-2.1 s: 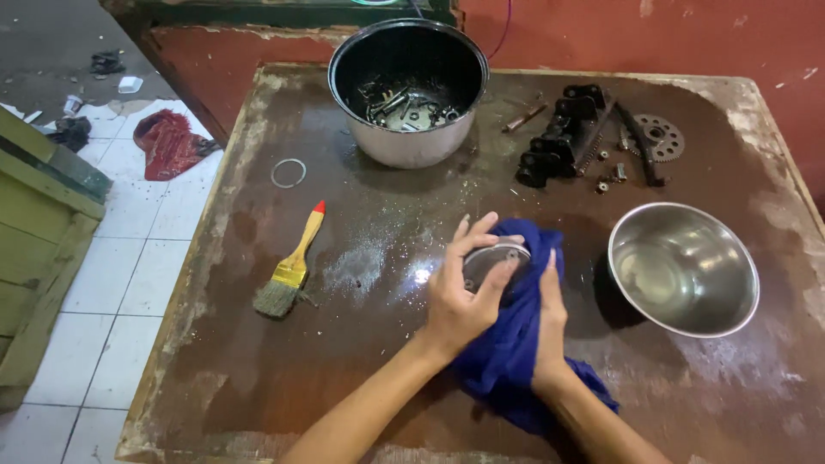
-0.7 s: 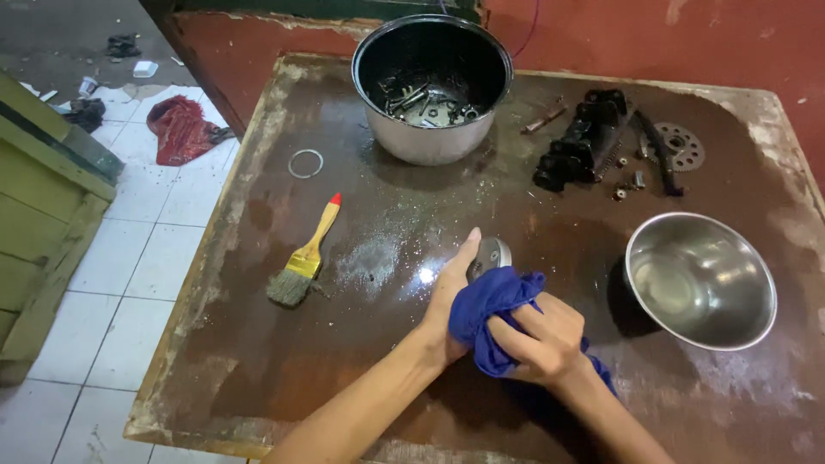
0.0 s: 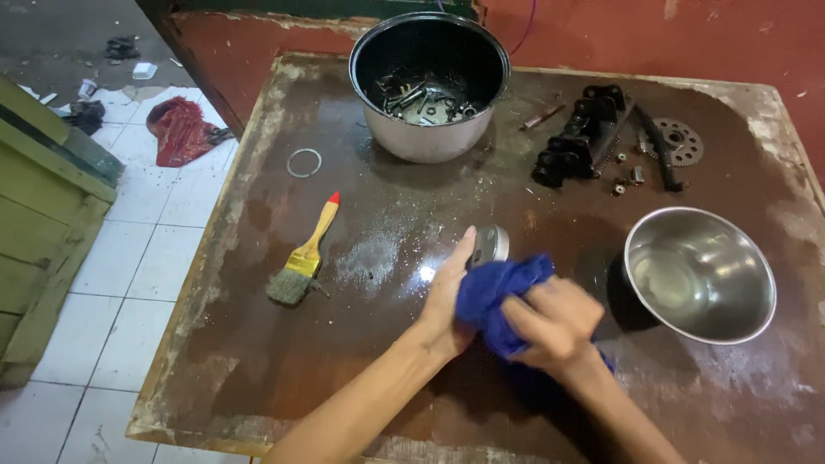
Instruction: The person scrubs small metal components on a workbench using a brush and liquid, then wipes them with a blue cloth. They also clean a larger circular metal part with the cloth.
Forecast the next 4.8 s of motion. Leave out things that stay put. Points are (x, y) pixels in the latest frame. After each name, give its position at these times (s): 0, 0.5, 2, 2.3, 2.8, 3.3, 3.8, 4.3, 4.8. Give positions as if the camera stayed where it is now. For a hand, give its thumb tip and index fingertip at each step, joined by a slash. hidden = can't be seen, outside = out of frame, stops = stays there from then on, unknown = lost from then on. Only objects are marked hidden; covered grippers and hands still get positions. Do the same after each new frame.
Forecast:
blue cloth: (500, 299) (490, 308) (503, 301) (520, 307) (508, 289) (491, 313) (498, 303) (498, 298) (515, 285)
round metal housing with bolt holes: (490, 251) (459, 257) (475, 250) (481, 255) (484, 241) (480, 250) (488, 245) (491, 246) (475, 263)
left hand: (472, 227)/(496, 245) (441, 219)/(470, 235) (436, 230)/(484, 205) (450, 229)/(490, 203) (451, 232)/(480, 196) (426, 220)/(472, 189) (431, 221)/(478, 193) (460, 222)/(503, 205) (466, 227)/(508, 213)
right hand: (496, 322)/(499, 308) (495, 326)/(503, 296) (483, 285)/(493, 258) (497, 269)/(512, 246) (475, 298)/(510, 247) (474, 297)/(488, 265) (493, 285)/(510, 257) (493, 294)/(506, 262) (495, 276)/(506, 245)

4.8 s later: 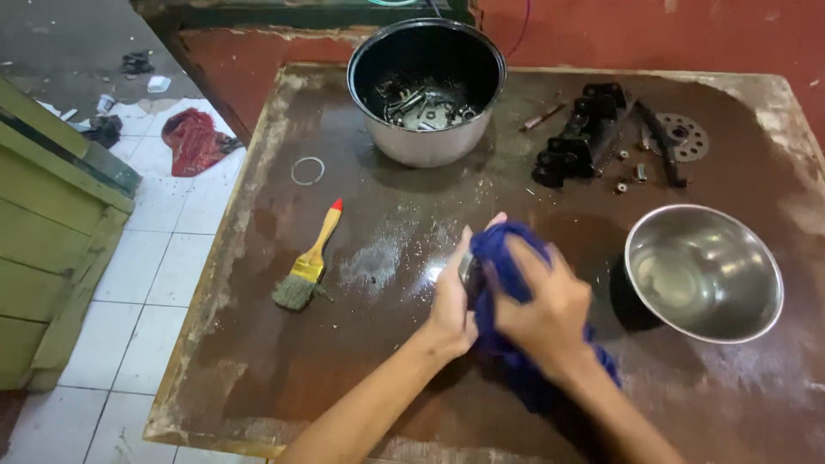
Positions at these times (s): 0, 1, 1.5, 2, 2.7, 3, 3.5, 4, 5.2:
blue cloth: (509, 290) (502, 301) (517, 312) (504, 300) (565, 306) (566, 289) (542, 265) (536, 258) (521, 251)
round metal housing with bolt holes: (470, 268) (455, 243) (475, 263) (468, 266) (550, 202) (521, 207) (492, 201) (497, 191) (512, 180)
left hand: (461, 232)/(503, 218) (411, 218)/(450, 201) (429, 227)/(491, 208) (427, 241)/(485, 214) (453, 189)/(551, 121) (442, 169)/(545, 131) (433, 158)/(527, 129) (443, 161)/(540, 137) (455, 148)/(530, 135)
right hand: (490, 281)/(499, 250) (476, 302)/(488, 270) (495, 278)/(508, 250) (491, 294)/(494, 259) (556, 282)/(605, 245) (550, 248)/(590, 204) (520, 232)/(538, 176) (515, 249)/(528, 192) (520, 228)/(529, 175)

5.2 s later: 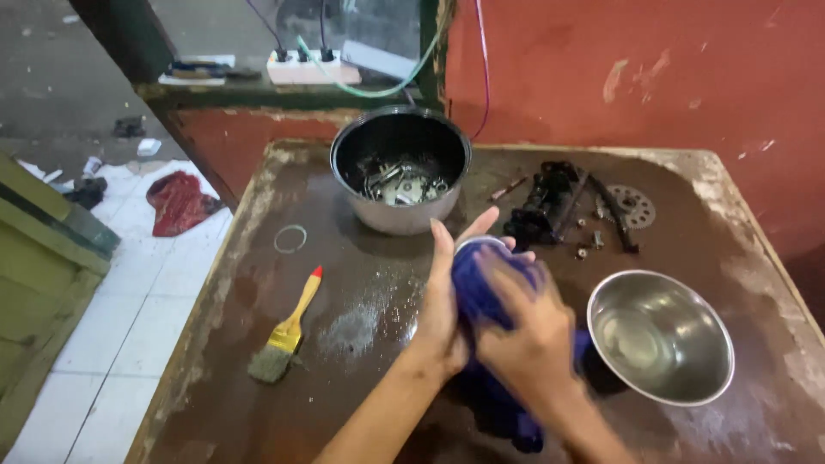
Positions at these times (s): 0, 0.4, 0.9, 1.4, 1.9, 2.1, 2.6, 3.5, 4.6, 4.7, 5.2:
blue cloth: (490, 316) (491, 325) (477, 319) (467, 334) (483, 312) (501, 332) (497, 328) (489, 319) (494, 316) (465, 348) (485, 326)
round metal housing with bolt holes: (480, 249) (483, 245) (472, 247) (463, 259) (472, 242) (461, 263) (459, 256) (462, 255) (450, 271) (452, 273) (451, 266)
left hand: (427, 222)/(493, 208) (427, 220)/(494, 198) (420, 223)/(476, 198) (410, 220)/(462, 216) (413, 220)/(475, 211) (417, 225)/(474, 205) (412, 227)/(471, 205) (417, 226)/(468, 201) (410, 221)/(449, 215) (412, 221)/(452, 214) (417, 223)/(457, 221)
right hand: (488, 294)/(492, 247) (493, 310)/(485, 258) (483, 313)/(480, 258) (475, 323)/(470, 275) (484, 311)/(482, 258) (487, 301)/(486, 253) (480, 306)/(481, 260) (494, 311)/(492, 262) (501, 322)/(497, 269) (481, 350)/(465, 297) (496, 325)/(491, 276)

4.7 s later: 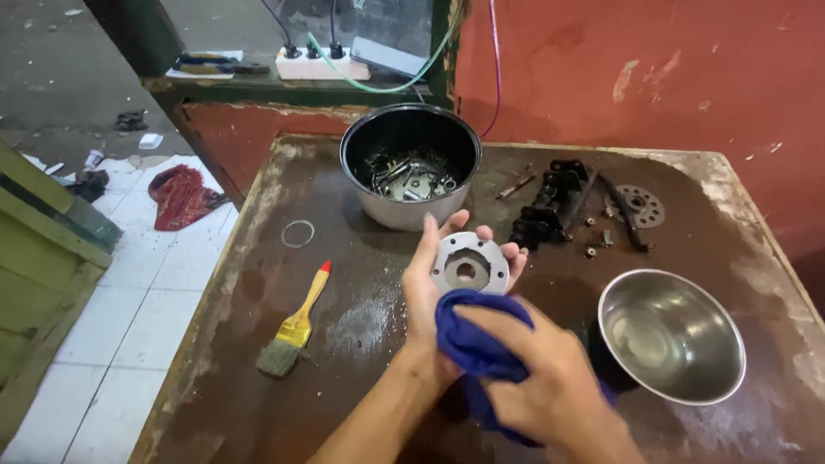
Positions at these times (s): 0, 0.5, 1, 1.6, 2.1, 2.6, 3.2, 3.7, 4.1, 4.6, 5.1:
blue cloth: (480, 345) (501, 323) (534, 317) (517, 368) (396, 337) (414, 368) (633, 415) (642, 406) (641, 402) (638, 391) (612, 401)
round metal housing with bolt holes: (469, 269) (469, 263) (478, 272) (442, 296) (272, 296) (267, 301) (248, 318) stops
large toothed metal gear with holes: (635, 206) (635, 206) (635, 206) (635, 206) (635, 206) (635, 206) (635, 206) (635, 206) (649, 211) (662, 217) (636, 221)
left hand: (427, 217)/(467, 211) (432, 219)/(473, 217) (435, 221)/(475, 214) (406, 242)/(464, 260) (240, 271)/(257, 283) (259, 297)/(259, 287) (524, 281)/(521, 266) (661, 215)/(660, 191) (646, 233)/(642, 181) (659, 242)/(670, 203) (622, 199)/(632, 204)
right hand: (496, 348)/(480, 294) (512, 322)/(508, 272) (524, 308)/(522, 264) (503, 369)/(493, 319) (368, 324)/(371, 289) (397, 361)/(396, 319) (638, 407)/(655, 359) (651, 404)/(671, 362) (650, 424)/(642, 395) (642, 408)/(653, 369) (638, 383)/(652, 348)

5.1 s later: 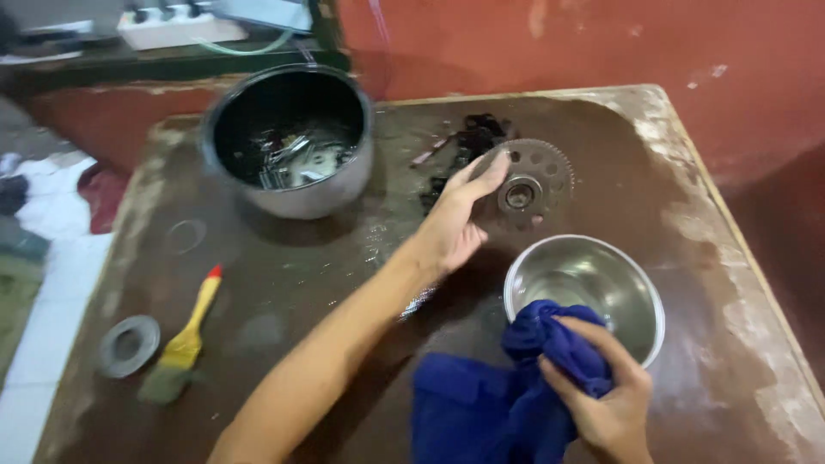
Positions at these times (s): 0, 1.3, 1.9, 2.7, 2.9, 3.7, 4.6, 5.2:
blue cloth: (516, 387) (377, 375) (388, 374) (326, 365) (337, 351) (355, 384) (350, 388) (376, 374)
large toothed metal gear with holes: (522, 188) (322, 305) (344, 319) (340, 324) (342, 310) (319, 312) (323, 322) (336, 327)
left hand: (507, 163)/(524, 166) (275, 282)/(306, 234) (303, 292)/(342, 247) (274, 295)/(358, 265) (272, 289)/(354, 260) (281, 286)/(316, 238) (268, 292)/(305, 241) (299, 296)/(331, 251)
right hand: (542, 364)/(556, 324) (379, 367)/(349, 325) (377, 342)/(370, 298) (336, 363)/(313, 317) (343, 365)/(314, 321) (370, 385)/(330, 349) (360, 388)/(319, 348) (374, 360)/(336, 323)

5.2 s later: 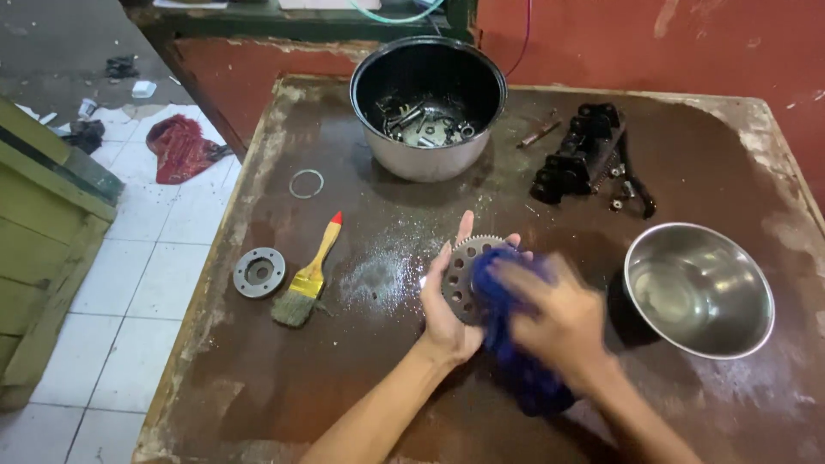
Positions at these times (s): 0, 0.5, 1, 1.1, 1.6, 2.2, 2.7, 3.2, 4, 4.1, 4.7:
blue cloth: (516, 322) (509, 337) (507, 333) (503, 338) (477, 325) (503, 324) (542, 318) (513, 326) (527, 301) (488, 298) (481, 301)
large toothed metal gear with holes: (477, 277) (482, 278) (480, 276) (480, 273) (484, 273) (456, 273) (496, 266) (487, 244) (477, 268) (487, 254) (484, 256)
left hand: (445, 245)/(468, 211) (443, 245)/(459, 210) (441, 242)/(462, 207) (441, 241)/(464, 207) (446, 239)/(476, 206) (413, 238)/(462, 243) (469, 242)/(482, 242) (437, 236)/(489, 230) (427, 239)/(480, 208) (425, 240)/(478, 210) (429, 233)/(481, 209)
right hand: (506, 312)/(486, 271) (518, 343)/(495, 301) (511, 340)/(488, 297) (504, 330)/(481, 287) (492, 316)/(474, 280) (495, 327)/(487, 284) (545, 280)/(561, 258) (510, 320)/(516, 288) (504, 286)/(495, 245) (496, 299)/(486, 257) (483, 297)/(474, 257)

